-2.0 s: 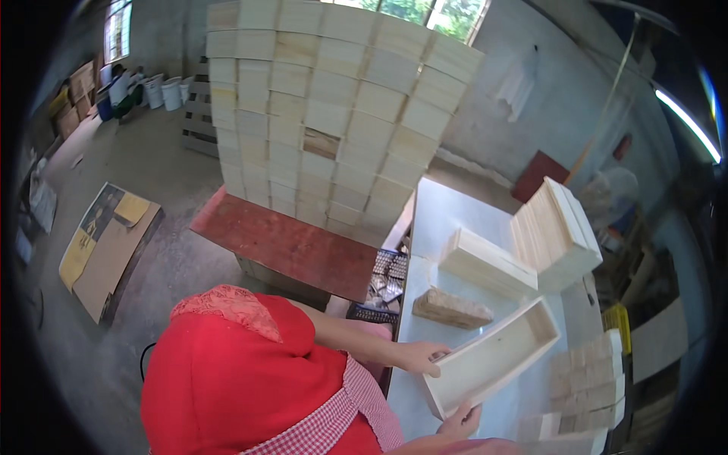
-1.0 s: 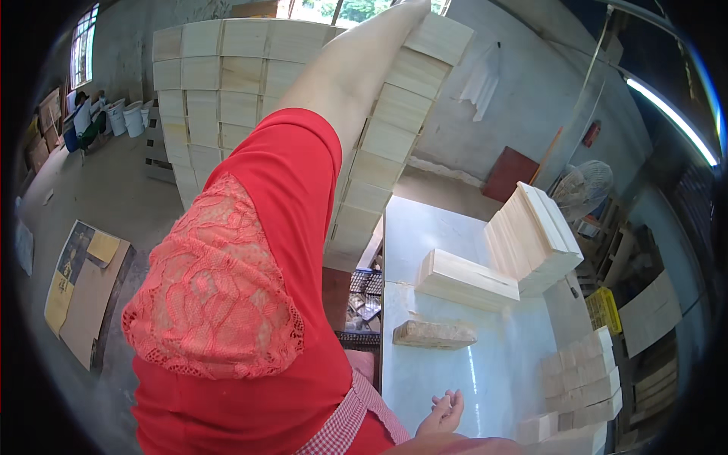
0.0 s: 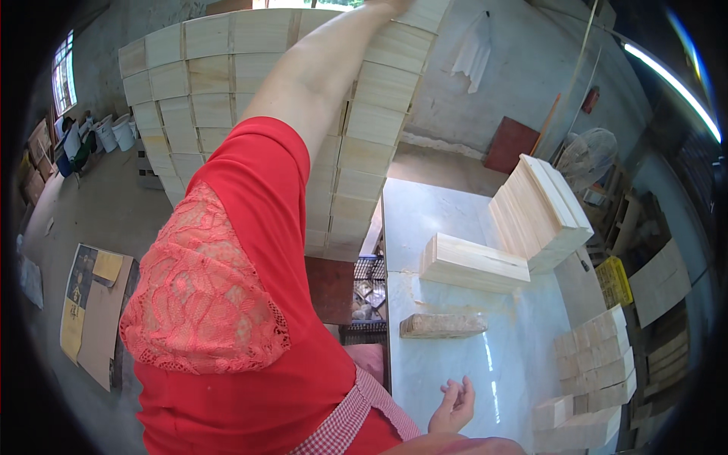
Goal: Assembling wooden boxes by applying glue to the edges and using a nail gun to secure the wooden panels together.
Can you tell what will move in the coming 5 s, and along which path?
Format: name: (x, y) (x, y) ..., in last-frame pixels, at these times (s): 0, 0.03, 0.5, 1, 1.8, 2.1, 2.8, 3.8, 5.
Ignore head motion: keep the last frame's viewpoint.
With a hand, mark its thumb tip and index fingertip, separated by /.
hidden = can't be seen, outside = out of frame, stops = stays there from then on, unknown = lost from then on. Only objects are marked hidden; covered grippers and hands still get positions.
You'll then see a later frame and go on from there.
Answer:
stack of small wooden panels: (553, 413) (553, 413) (553, 413) (553, 413) (543, 411) (534, 406) (514, 399) (522, 394) (530, 403)

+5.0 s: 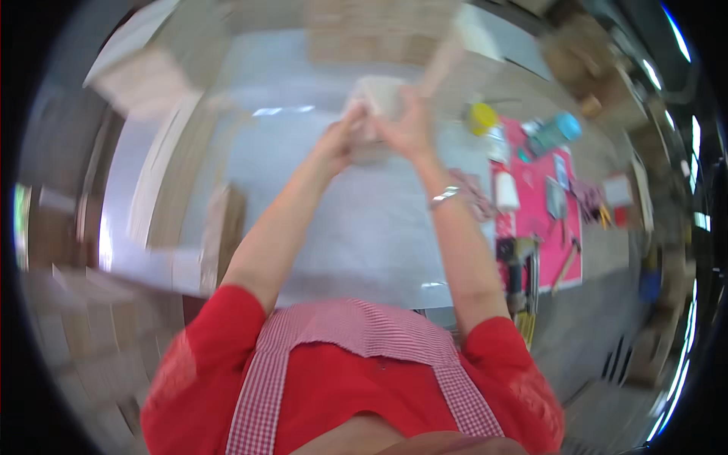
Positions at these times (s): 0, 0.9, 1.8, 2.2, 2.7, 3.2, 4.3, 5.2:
stack of small wooden panels: (377, 117) (365, 126) (364, 194) (363, 192) (362, 193) (361, 192) (363, 191) hidden
white glue bottle with red nozzle: (505, 189) (505, 189) (505, 189) (505, 189) (505, 189) (500, 180) (410, 149) (446, 149)
left hand: (361, 103)/(367, 117) (354, 122)/(339, 130) (372, 240)/(333, 165) (372, 237)/(333, 161) (363, 233)/(335, 159) (358, 233)/(337, 161) (367, 231)/(336, 160) unknown
right hand: (369, 114)/(394, 94) (434, 57)/(461, 41) (416, 188)/(385, 167) (413, 187)/(380, 170) (413, 185)/(385, 160) (490, 181)/(512, 174) (419, 139)/(434, 131) (451, 145)/(467, 128)

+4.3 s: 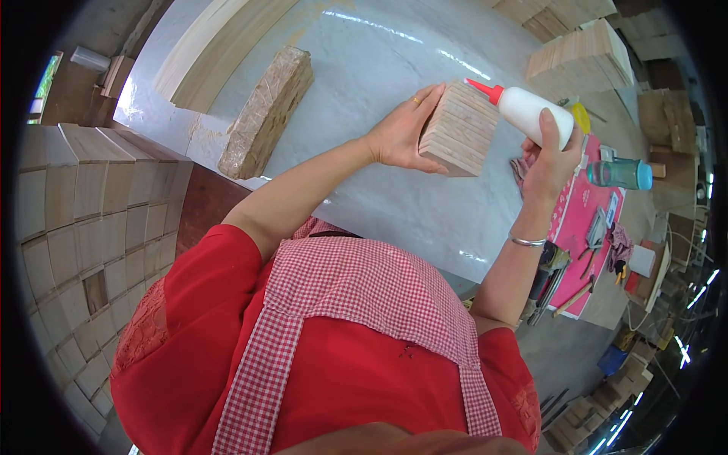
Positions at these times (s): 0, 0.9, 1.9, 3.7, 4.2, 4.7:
white glue bottle with red nozzle: (530, 114) (557, 135) (559, 140) (557, 147) (529, 129) (539, 143)
right hand: (546, 110)/(555, 112) (566, 134)/(582, 128) (567, 138)/(582, 132) (566, 143)/(581, 137) (540, 129)/(555, 120) (550, 142)/(566, 134)

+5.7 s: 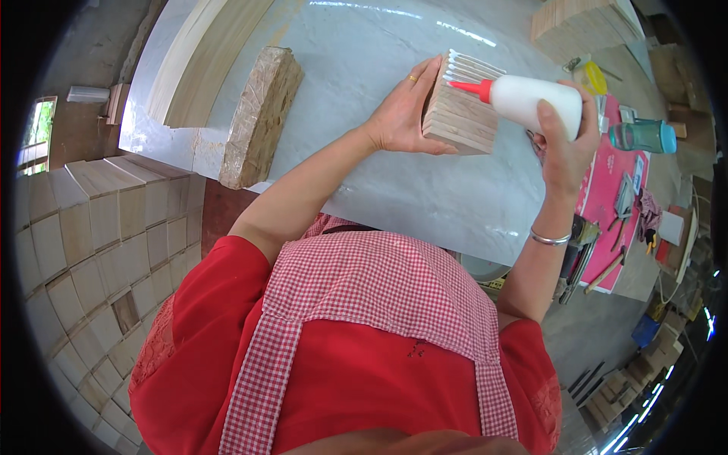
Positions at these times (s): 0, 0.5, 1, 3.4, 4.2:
white glue bottle with red nozzle: (531, 104) (574, 133) (526, 108) (550, 140) (564, 154)
right hand: (544, 99)/(561, 87) (582, 128)/(599, 117) (536, 105)/(558, 90) (563, 144)/(585, 126) (572, 156)/(595, 138)

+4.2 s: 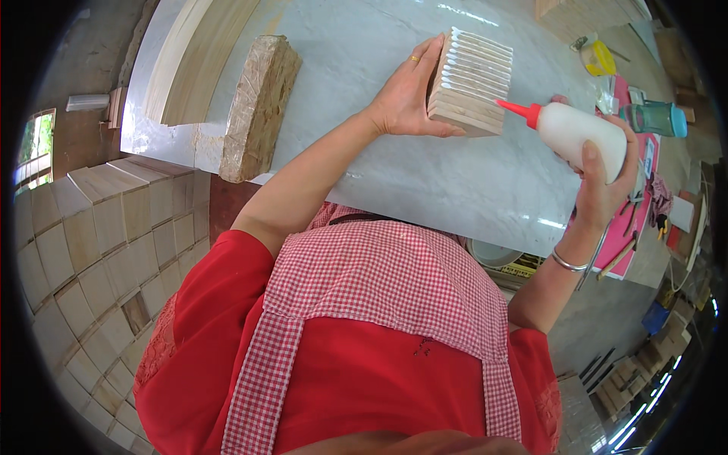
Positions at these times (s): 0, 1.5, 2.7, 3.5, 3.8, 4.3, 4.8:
stack of small wooden panels: hidden (471, 82) (471, 81) (475, 80) (466, 85) (473, 69) (573, 84)
white glue bottle with red nozzle: (576, 136) (575, 149) (550, 150) (604, 179) (608, 144) (602, 136) (602, 136)
pink rag: (561, 105) (561, 105) (561, 105) (561, 105) (561, 105) (576, 134) (565, 145)
right hand: (584, 138)/(607, 120) (581, 151)/(607, 129) (562, 154)/(589, 129) (610, 185)/(624, 181) (603, 146)/(613, 159) (534, 126)/(564, 104) (553, 145)/(563, 135)

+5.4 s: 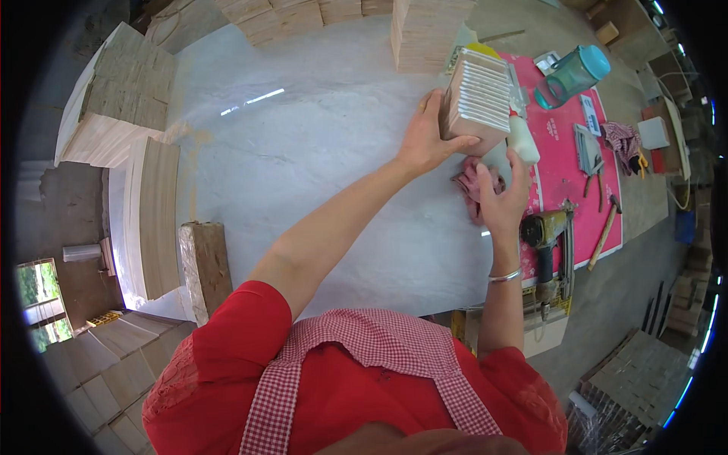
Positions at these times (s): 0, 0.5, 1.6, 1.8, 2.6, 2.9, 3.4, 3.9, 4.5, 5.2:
small square wooden panel: hidden hidden (400, 222) (404, 228) (403, 244) (386, 252) (344, 268) (348, 259) (335, 246) (335, 247)
long thin wooden plank: (134, 216) (134, 216) (133, 208) (130, 219) (197, 293) (219, 277) (229, 277) (228, 295) (241, 311) (243, 306)
left hand: (470, 145)/(439, 91) (462, 161)/(440, 117) (159, 199)/(128, 195) (150, 205)/(122, 198) (270, 299)/(258, 288) (299, 238)/(267, 193) (315, 259)/(290, 202) (309, 276)/(288, 219) (328, 297)/(310, 243) (330, 294)/(311, 236)
right hand: (478, 171)/(505, 150) (467, 156)/(504, 138) (397, 229)/(399, 222) (398, 234)/(400, 225) (393, 255)/(399, 244) (379, 260)/(388, 257) (369, 277)/(359, 250) (364, 275)/(356, 244) (334, 267)/(334, 234) (334, 268)/(334, 235)

